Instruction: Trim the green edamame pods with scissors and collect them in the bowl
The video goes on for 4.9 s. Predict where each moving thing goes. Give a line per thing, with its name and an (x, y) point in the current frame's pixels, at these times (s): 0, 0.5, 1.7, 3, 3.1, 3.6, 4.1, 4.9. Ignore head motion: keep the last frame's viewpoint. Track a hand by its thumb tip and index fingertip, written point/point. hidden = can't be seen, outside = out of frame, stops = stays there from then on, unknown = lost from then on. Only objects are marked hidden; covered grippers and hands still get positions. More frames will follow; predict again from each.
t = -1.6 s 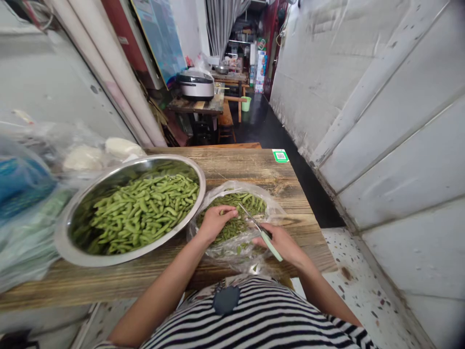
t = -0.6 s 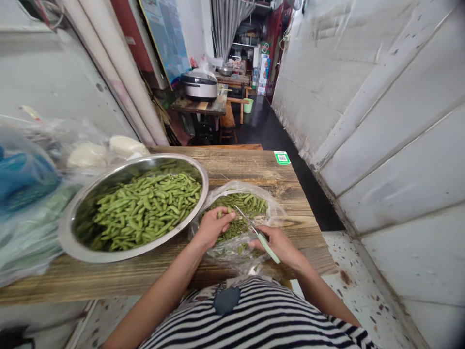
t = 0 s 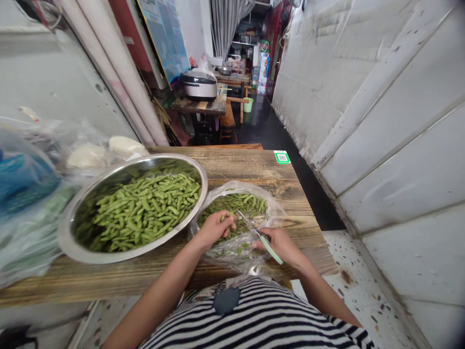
scissors with pale green handles: (259, 236) (271, 232) (259, 236) (264, 231) (265, 231) (270, 234) (268, 231) (260, 234)
handful of green edamame pods: (227, 220) (238, 206) (228, 216) (144, 199) hidden hidden hidden hidden
handful of green edamame pods: hidden hidden hidden hidden hidden (240, 207) (235, 212) (230, 214)
left hand: (237, 218)/(235, 221) (242, 209)/(245, 207) (241, 216)/(238, 217) (166, 193)/(162, 185) (164, 192)/(156, 177) (242, 210)/(246, 206) (243, 209)/(243, 212) (240, 212)/(239, 212)
right hand: (254, 243)/(260, 245) (263, 237)/(268, 239) (251, 245)/(258, 247) (256, 238)/(259, 240) (257, 237)/(260, 239) (263, 239)/(266, 241) (260, 238)/(261, 235) (252, 243)/(255, 243)

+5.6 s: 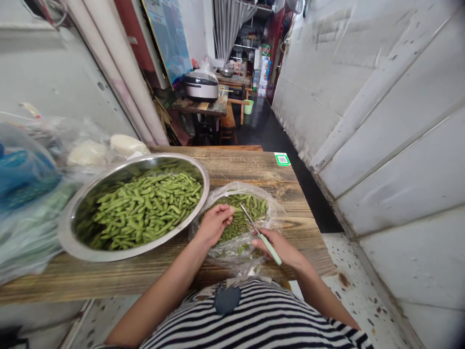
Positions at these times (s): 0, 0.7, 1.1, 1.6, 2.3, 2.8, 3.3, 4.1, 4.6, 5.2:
handful of green edamame pods: (227, 212) (230, 217) (224, 215) (239, 209) (231, 215) (228, 218) (228, 219) (231, 212) (229, 218) (234, 214)
left hand: (236, 210)/(230, 210) (240, 213)/(235, 214) (229, 210)/(227, 210) (244, 212)/(243, 213) (241, 217)/(241, 219) (239, 221)/(238, 224) (239, 223)/(238, 225) (238, 213)/(231, 215) (238, 215)/(229, 219) (237, 216)/(238, 218)
right hand: (251, 242)/(252, 240) (250, 243)/(253, 245) (255, 238)/(259, 241) (258, 237)/(262, 240) (258, 244)/(262, 240) (257, 250)/(258, 244) (258, 249)/(260, 242) (258, 235)/(253, 245) (249, 239)/(251, 244) (256, 238)/(258, 241)

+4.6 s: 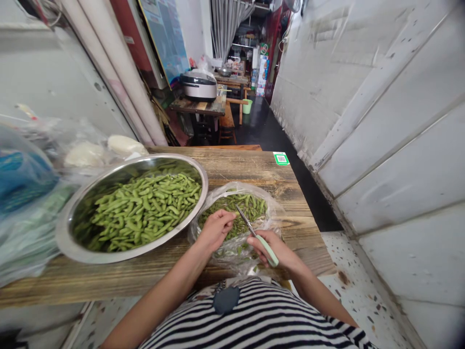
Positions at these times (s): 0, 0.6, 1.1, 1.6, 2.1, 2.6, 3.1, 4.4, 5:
scissors with pale green handles: (256, 236) (264, 233) (264, 235) (262, 234) (260, 236) (261, 236) (260, 236) (268, 234) (261, 236)
left hand: (237, 214)/(228, 219) (237, 216)/(237, 218) (236, 218)/(238, 220) (241, 212)/(239, 214) (241, 220)/(239, 220) (237, 215)/(234, 214) (241, 217)/(233, 220) (236, 221)/(237, 223) (239, 219)/(238, 217)
right hand: (248, 238)/(251, 244) (256, 237)/(258, 240) (256, 241)/(259, 244) (255, 244)/(259, 243) (254, 245)/(262, 247) (253, 241)/(251, 243) (250, 241)/(256, 248) (260, 239)/(263, 243) (251, 242)/(252, 244)

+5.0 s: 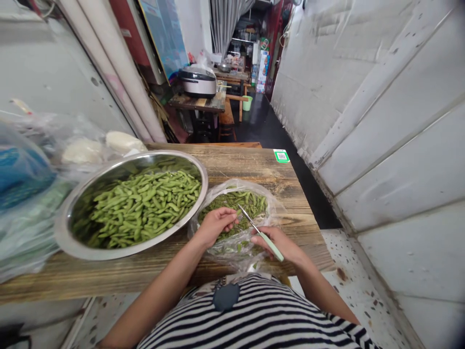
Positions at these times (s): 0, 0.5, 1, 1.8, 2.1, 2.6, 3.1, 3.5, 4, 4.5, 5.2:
scissors with pale green handles: (261, 233) (259, 232) (258, 234) (269, 227) (270, 229) (263, 231) stops
handful of green edamame pods: (229, 215) (227, 213) (227, 215) (227, 212) (242, 211) (234, 209) (226, 208) (230, 211) stops
left hand: (239, 216)/(238, 215) (235, 210)/(231, 209) (233, 209)/(227, 210) (235, 207)/(231, 207) (248, 214)/(244, 214) (245, 211)/(240, 211) (237, 205)/(232, 207) (240, 208)/(236, 211) (240, 208)/(237, 211) (243, 211)/(240, 214) (240, 213)/(240, 212)
right hand: (251, 239)/(252, 241) (250, 237)/(249, 239) (249, 240)/(248, 239) (260, 231)/(264, 237) (262, 233)/(265, 237) (254, 239)/(258, 241) (250, 239)/(255, 245) (248, 234)/(256, 242) (248, 236)/(255, 241) (248, 234)/(257, 243) (251, 239)/(251, 235)

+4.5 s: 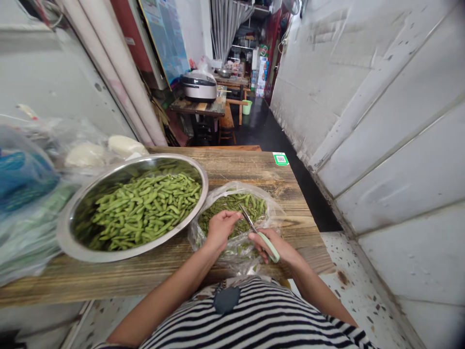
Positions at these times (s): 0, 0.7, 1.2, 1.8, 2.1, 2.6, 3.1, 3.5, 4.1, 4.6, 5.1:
scissors with pale green handles: (258, 234) (259, 233) (258, 237) (272, 232) (272, 232) (262, 233) (260, 234) (263, 230) (259, 235) (263, 232) (269, 232)
handful of green edamame pods: (232, 216) (231, 216) (232, 220) (247, 217) (248, 214) (234, 215) (231, 217) (230, 214) (232, 219) (140, 199) hidden
left hand: (243, 213)/(240, 216) (240, 215)/(239, 214) (242, 221)/(239, 223) (252, 221)/(250, 220) (255, 219)/(253, 218) (245, 215)/(242, 214) (240, 218)/(241, 217) (240, 213)/(238, 214) (241, 213)/(235, 215) (151, 186)/(140, 188) (230, 218)/(236, 219)
right hand: (248, 236)/(257, 245) (250, 241)/(251, 237) (249, 245)/(255, 245) (265, 238)/(266, 233) (266, 237)/(267, 232) (255, 240)/(256, 232) (253, 244)/(254, 239) (255, 238)/(256, 236) (249, 240)/(255, 246) (255, 237)/(258, 241) (262, 237)/(264, 240)

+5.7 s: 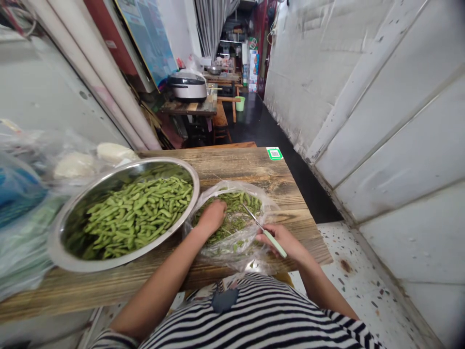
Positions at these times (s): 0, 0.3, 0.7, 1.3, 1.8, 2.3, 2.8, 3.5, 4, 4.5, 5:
scissors with pale green handles: (263, 230) (262, 231) (257, 231) (256, 231) (255, 231) (254, 230) (253, 230) (262, 225) (263, 224) (258, 225) (253, 224)
handful of green edamame pods: (222, 207) (228, 212) (226, 215) (225, 215) (225, 218) (224, 219) (223, 217) (224, 204) (233, 205) (223, 205) (222, 211)
left hand: (224, 214)/(227, 214) (234, 213)/(235, 211) (237, 213)/(237, 215) (236, 215)/(234, 217) (237, 216)/(234, 218) (236, 216)/(232, 217) (231, 210)/(227, 211) (230, 204)/(231, 203) (236, 208)/(235, 211) (233, 204)/(228, 205) (231, 209)/(230, 208)
right hand: (256, 237)/(259, 240) (254, 239)/(260, 240) (249, 240)/(255, 241) (248, 241)/(250, 241) (246, 240)/(248, 239) (245, 238)/(253, 241) (243, 237)/(245, 238) (254, 232)/(257, 228) (255, 229)/(259, 228) (251, 231)/(253, 225) (246, 230)/(250, 225)

